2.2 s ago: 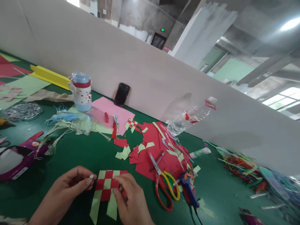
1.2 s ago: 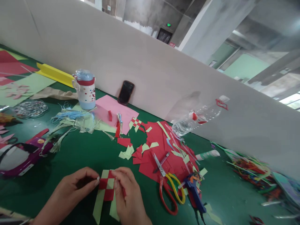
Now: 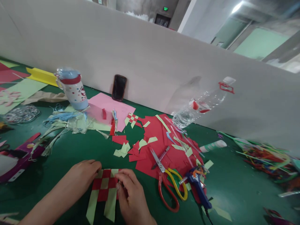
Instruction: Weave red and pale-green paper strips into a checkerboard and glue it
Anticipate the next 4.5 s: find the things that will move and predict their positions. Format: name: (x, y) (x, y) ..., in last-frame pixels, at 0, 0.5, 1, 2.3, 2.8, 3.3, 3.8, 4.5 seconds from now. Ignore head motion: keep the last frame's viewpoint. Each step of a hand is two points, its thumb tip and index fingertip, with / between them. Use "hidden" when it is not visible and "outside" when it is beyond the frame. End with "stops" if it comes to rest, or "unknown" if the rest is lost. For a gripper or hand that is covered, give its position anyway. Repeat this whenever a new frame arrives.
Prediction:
large red and green woven paper fish: (105, 184) (105, 184) (103, 184) (98, 186) (96, 184) (96, 185) (104, 184) (108, 186)
left hand: (95, 169)/(95, 178) (89, 171)/(95, 168) (87, 190)/(92, 183) (88, 199)/(97, 191) (86, 196)/(96, 191) (85, 191)/(91, 187) (93, 175)/(100, 164) (99, 176)/(100, 170)
right hand: (122, 184)/(113, 176) (121, 181)/(114, 176) (118, 181)/(112, 177) (105, 175)/(99, 171) (96, 180)/(96, 171) (99, 179)/(97, 172) (117, 172)/(109, 167) (134, 189)/(138, 168)

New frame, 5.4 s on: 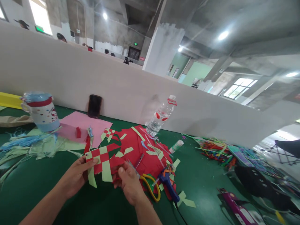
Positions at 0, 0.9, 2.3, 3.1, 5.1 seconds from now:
large red and green woven paper fish: (100, 160) (104, 164) (97, 156) (76, 147) (109, 127)
small red and green woven paper fish: (109, 134) (109, 134) (109, 134) (110, 134) (120, 133)
googly eye: (87, 156) hidden (89, 146) (64, 148) hidden
left hand: (102, 162)/(99, 155) (96, 168)/(92, 168) (94, 158)/(91, 155) (80, 151)/(77, 147) (106, 124)/(103, 120)
right hand: (120, 167)/(114, 167) (119, 170)/(131, 150) (120, 142)/(120, 138) (109, 130)/(112, 128) (120, 128)/(120, 128)

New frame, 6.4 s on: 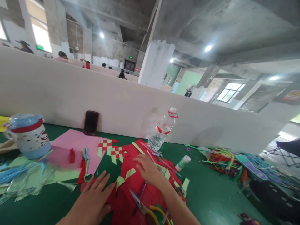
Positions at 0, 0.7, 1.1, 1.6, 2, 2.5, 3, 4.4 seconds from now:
bunch of green and red paper scraps: (91, 206) (91, 206) (91, 206) (91, 206) (91, 206) (91, 206) (91, 206) (99, 199)
bunch of mostly red paper offcuts: (119, 184) (119, 184) (119, 184) (119, 184) (119, 184) (119, 184) (119, 184) (116, 189)
left hand: (104, 208)/(116, 185) (107, 156)/(107, 149) (104, 157)/(104, 149) (105, 157)/(105, 148) (104, 158)/(104, 149) outside/(100, 219) outside (97, 194)/(101, 194)
right hand: (138, 165)/(131, 162) (111, 170)/(114, 160) (110, 169)/(112, 160) (108, 167)/(108, 158) (131, 164)/(127, 156) (134, 170)/(131, 161) outside (112, 195)/(119, 170)

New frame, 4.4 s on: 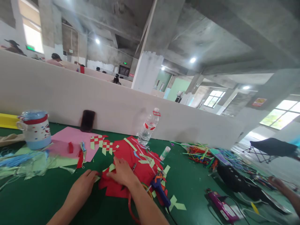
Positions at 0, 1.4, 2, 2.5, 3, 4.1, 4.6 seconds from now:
bunch of green and red paper scraps: (96, 178) (87, 173) (82, 166) (80, 166) (82, 166) (85, 168) (94, 173)
bunch of mostly red paper offcuts: (110, 171) (104, 175) (100, 176) (90, 179) (100, 169) (104, 180) (105, 172)
left hand: (94, 174)/(97, 176) (88, 174)/(90, 178) (87, 161)/(84, 166) (86, 161)/(82, 165) (87, 163)/(83, 164) (91, 166)/(88, 166) (101, 172)/(99, 173)
right hand: (106, 174)/(113, 157) (111, 174)/(106, 174) (104, 177)/(99, 175) (86, 187)/(86, 182) (99, 172)/(101, 169) (103, 186)/(101, 181) (103, 168)/(104, 174)

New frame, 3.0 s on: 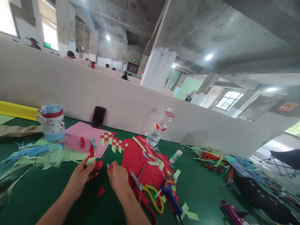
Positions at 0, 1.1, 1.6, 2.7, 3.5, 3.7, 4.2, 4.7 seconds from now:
green and white glue stick: (176, 157) (176, 157) (176, 157) (176, 157) (176, 157) (176, 157) (176, 157) (164, 144)
bunch of green and red paper scraps: (94, 164) (97, 166) (106, 172) (179, 169) (181, 175) stops
bunch of mostly red paper offcuts: (110, 167) (114, 179) (117, 173) (183, 168) (184, 181) (184, 183) stops
left hand: (100, 161)/(95, 161) (103, 164)/(99, 164) (113, 172)/(110, 171) (113, 184)/(111, 176) (107, 186)/(108, 180) (108, 186)/(109, 181) (109, 188)/(110, 184) (112, 187)/(114, 186)
right hand: (109, 171)/(111, 167) (113, 185)/(111, 180) (115, 168)/(115, 174) (173, 162)/(174, 168) unknown

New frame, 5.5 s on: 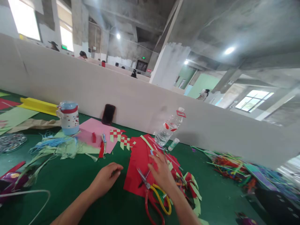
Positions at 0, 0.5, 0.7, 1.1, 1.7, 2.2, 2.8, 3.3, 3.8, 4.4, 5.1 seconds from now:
large red and green woven paper fish: (115, 134) (115, 134) (115, 134) (115, 134) (115, 134) (115, 134) (116, 135) (116, 123) (118, 134) stops
left hand: (119, 171)/(122, 171) (107, 152)/(106, 145) (109, 151)/(108, 145) (107, 151)/(105, 146) (111, 150)/(110, 144) (114, 138)/(112, 133) (114, 131)/(111, 128) (114, 119)/(112, 118) (110, 128)/(107, 124) (108, 150)/(107, 144) (97, 148)/(98, 141)
right hand: (150, 164)/(148, 156) (111, 167)/(108, 161) (111, 161)/(109, 154) (107, 156)/(109, 146) (120, 154)/(120, 148) (120, 156)/(121, 147) (112, 182)/(114, 168) (115, 187)/(112, 183) (110, 190)/(109, 189) (116, 191)/(110, 189) (110, 151)/(108, 151)

